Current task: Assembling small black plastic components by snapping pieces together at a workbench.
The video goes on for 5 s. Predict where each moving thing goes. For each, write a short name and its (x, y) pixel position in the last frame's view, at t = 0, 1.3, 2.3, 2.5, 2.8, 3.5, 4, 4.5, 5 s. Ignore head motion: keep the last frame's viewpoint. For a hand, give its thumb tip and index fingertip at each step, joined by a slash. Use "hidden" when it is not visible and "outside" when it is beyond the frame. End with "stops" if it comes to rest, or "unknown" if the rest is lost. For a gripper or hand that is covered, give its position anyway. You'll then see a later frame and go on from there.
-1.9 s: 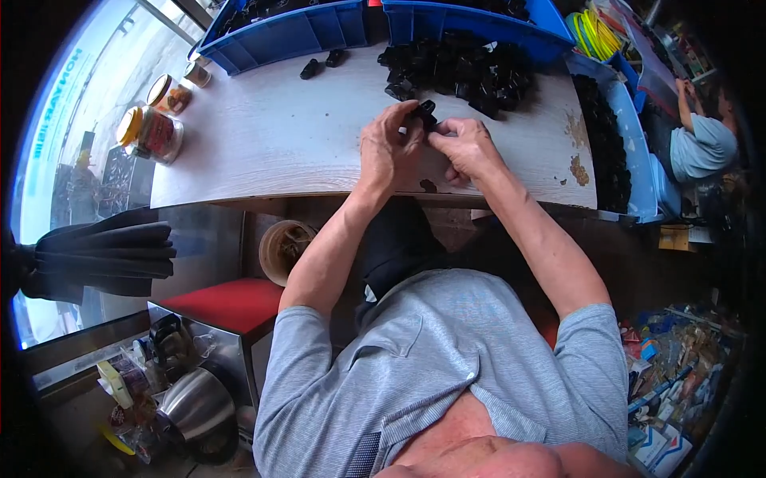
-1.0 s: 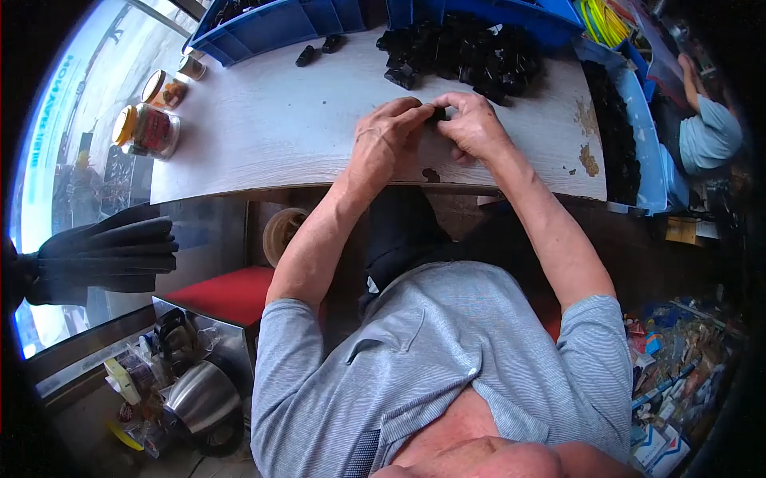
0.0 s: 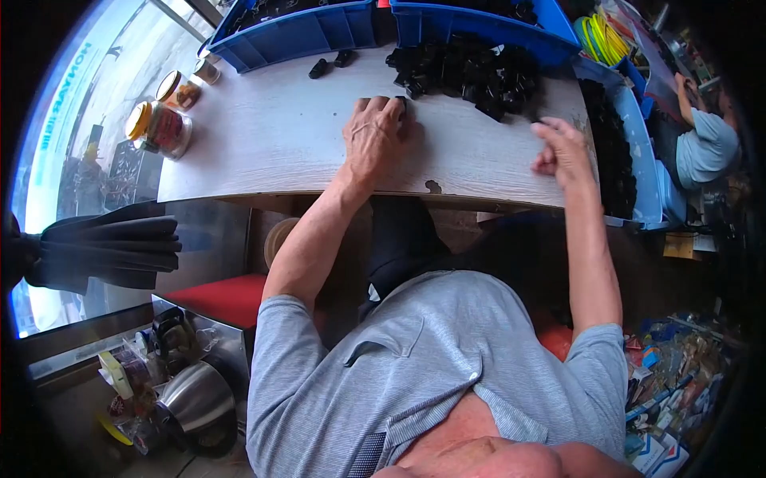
black plastic housing: (401, 108) (447, 127) (447, 128) (444, 126) (450, 128) (445, 125) (454, 137) (448, 135) (485, 125)
small black plastic insert: (320, 69) hidden (341, 77) (336, 77) (340, 75) (422, 118) hidden hidden hidden
left hand: (407, 120)/(399, 109) (334, 68)/(330, 67) (332, 81)/(341, 65) (332, 79)/(341, 69) (338, 77)/(333, 84) (413, 123)/(425, 109) (433, 146)/(450, 129) (422, 144)/(436, 120) (349, 64)/(346, 58)
right hand: (535, 123)/(538, 117) (443, 135)/(448, 127) (444, 135)/(452, 127) (444, 135)/(450, 128) (444, 136)/(450, 126) (447, 132)/(451, 119) (455, 144)/(450, 130) (445, 143)/(446, 131) (490, 132)/(495, 127)

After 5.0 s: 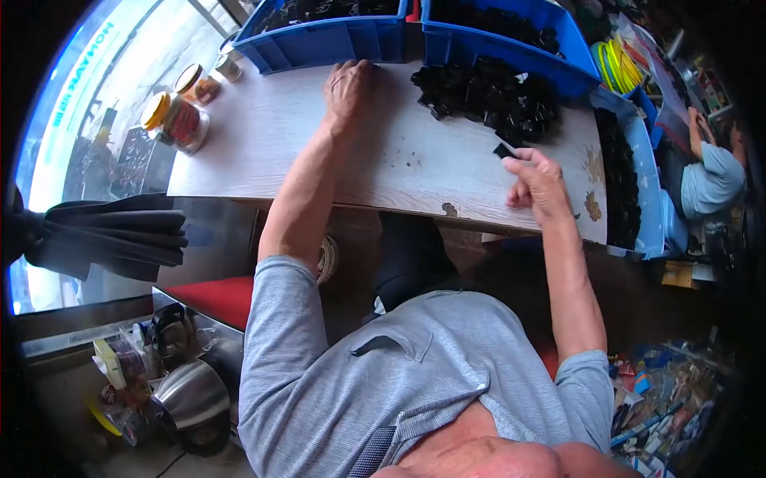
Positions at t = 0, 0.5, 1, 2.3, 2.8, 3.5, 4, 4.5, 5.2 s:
small black plastic insert: (370, 68) (377, 93) (389, 96) (387, 90) (421, 120) (466, 143) hidden hidden hidden
black plastic housing: hidden (507, 136) (503, 124) (482, 141) (475, 143) (469, 145) (476, 151) (469, 155) hidden
left hand: (375, 76)/(373, 69) (366, 105)/(373, 90) (374, 107)/(381, 90) (376, 104)/(380, 84) (415, 127)/(421, 108) (454, 148)/(466, 134) (454, 163)/(472, 145) (444, 141)/(438, 102) (472, 131)/(462, 91)
right hand: (509, 159)/(513, 153) (584, 149)/(585, 148) (490, 133)/(503, 113) (487, 134)/(488, 139) (483, 154)/(495, 134) (479, 160)/(478, 144) (479, 161)/(478, 145) (484, 170)/(488, 157) (613, 168)/(614, 170)

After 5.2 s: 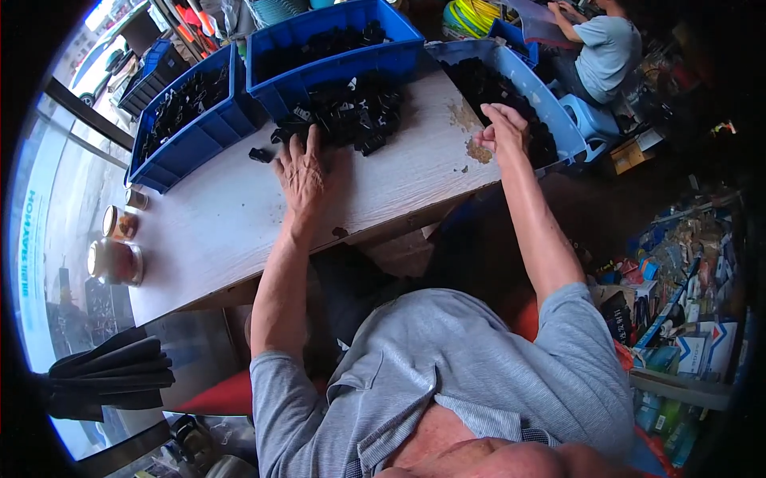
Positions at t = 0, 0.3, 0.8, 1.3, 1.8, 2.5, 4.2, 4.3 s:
left hand: (337, 155)/(312, 126) (328, 149)/(301, 126) (319, 138)/(290, 124) (310, 262)/(297, 247) (339, 411)/(341, 404) (355, 368)/(358, 367) (191, 110)/(182, 101) (193, 111)/(183, 101)
right hand: (482, 105)/(486, 106) (481, 118)/(484, 117) (478, 123)/(479, 119) (485, 125)/(483, 121) (492, 114)/(493, 116) (499, 118)/(505, 120) stops

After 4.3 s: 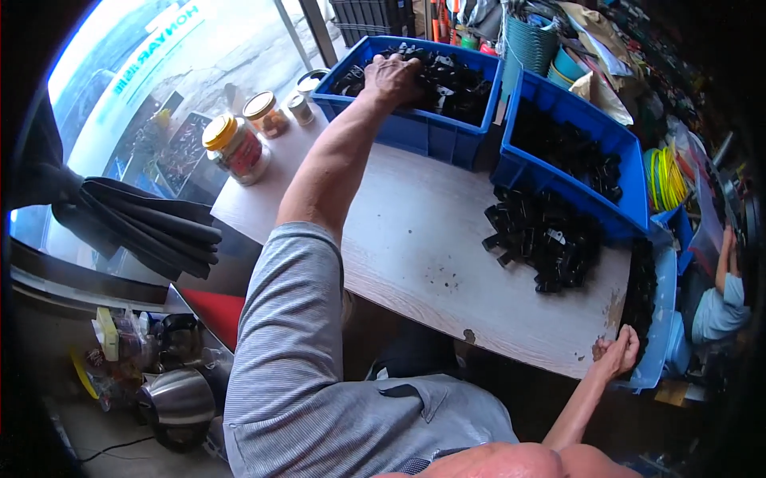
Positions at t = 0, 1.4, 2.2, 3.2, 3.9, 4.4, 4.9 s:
handful of black plastic inserts: (408, 81) (379, 102) (408, 173) stops
handful of black plastic inserts: hidden hidden hidden hidden (428, 86) (435, 79) (375, 89)
left hand: (419, 85)/(415, 66) (391, 91)/(382, 79) (375, 138)/(357, 118) (447, 95)/(434, 52) (446, 89)/(442, 66) (442, 79)/(441, 69) (385, 90)/(378, 77)

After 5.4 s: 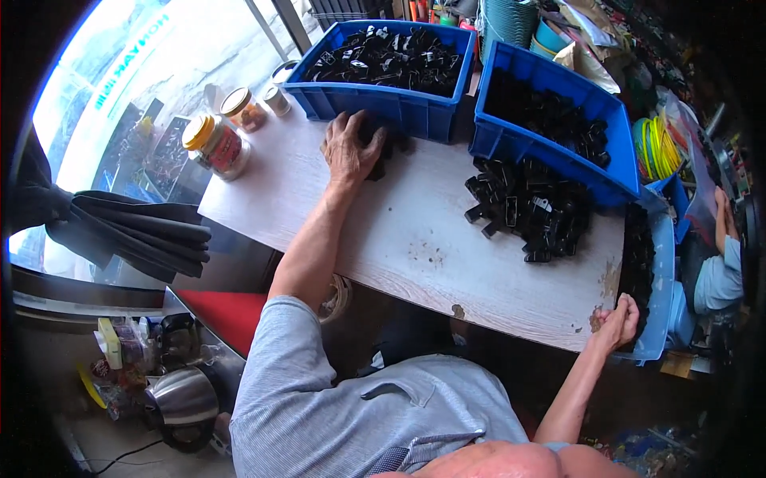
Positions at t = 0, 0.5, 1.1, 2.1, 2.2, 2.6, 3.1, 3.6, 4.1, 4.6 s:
handful of black plastic inserts: hidden hidden (437, 64) (383, 36) (358, 59) (360, 132) hidden hidden hidden hidden
left hand: (380, 130)/(360, 110) (439, 75)/(434, 36) (451, 73)/(442, 54) (396, 36)/(386, 21) (373, 57)/(363, 41) (370, 124)/(359, 111) (369, 85)/(347, 61) (366, 62)/(353, 37) (369, 61)/(366, 40) (375, 53)/(369, 37)

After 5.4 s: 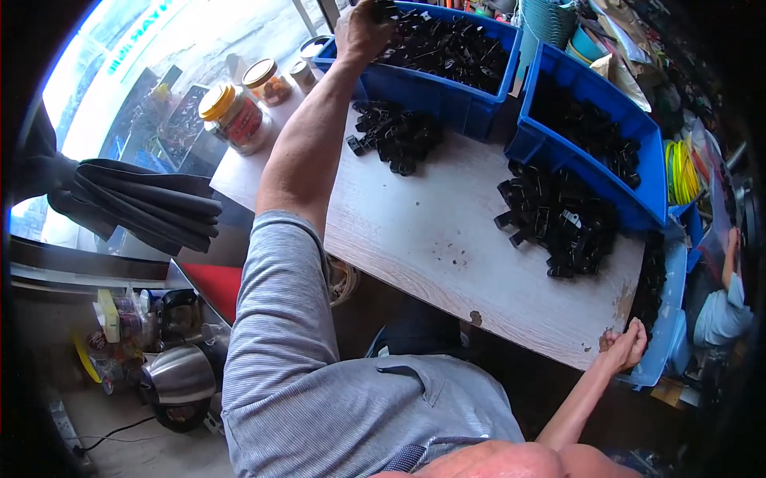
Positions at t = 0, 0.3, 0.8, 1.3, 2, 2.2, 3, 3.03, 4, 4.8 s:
handful of black plastic inserts: (381, 14) (362, 22) (377, 118) hidden hidden hidden hidden hidden hidden hidden
handful of black plastic inserts: hidden hidden hidden hidden (405, 47) (404, 49) (410, 37) (410, 34) (387, 115) hidden
left hand: (389, 9)/(386, 1) (375, 31)/(370, 14) (378, 122)/(376, 93) (393, 66)/(373, 31) (414, 54)/(413, 30) (410, 56)/(407, 35) (413, 45)/(411, 29) (413, 42)/(410, 25) (402, 112)/(386, 84) (439, 69)/(434, 47)

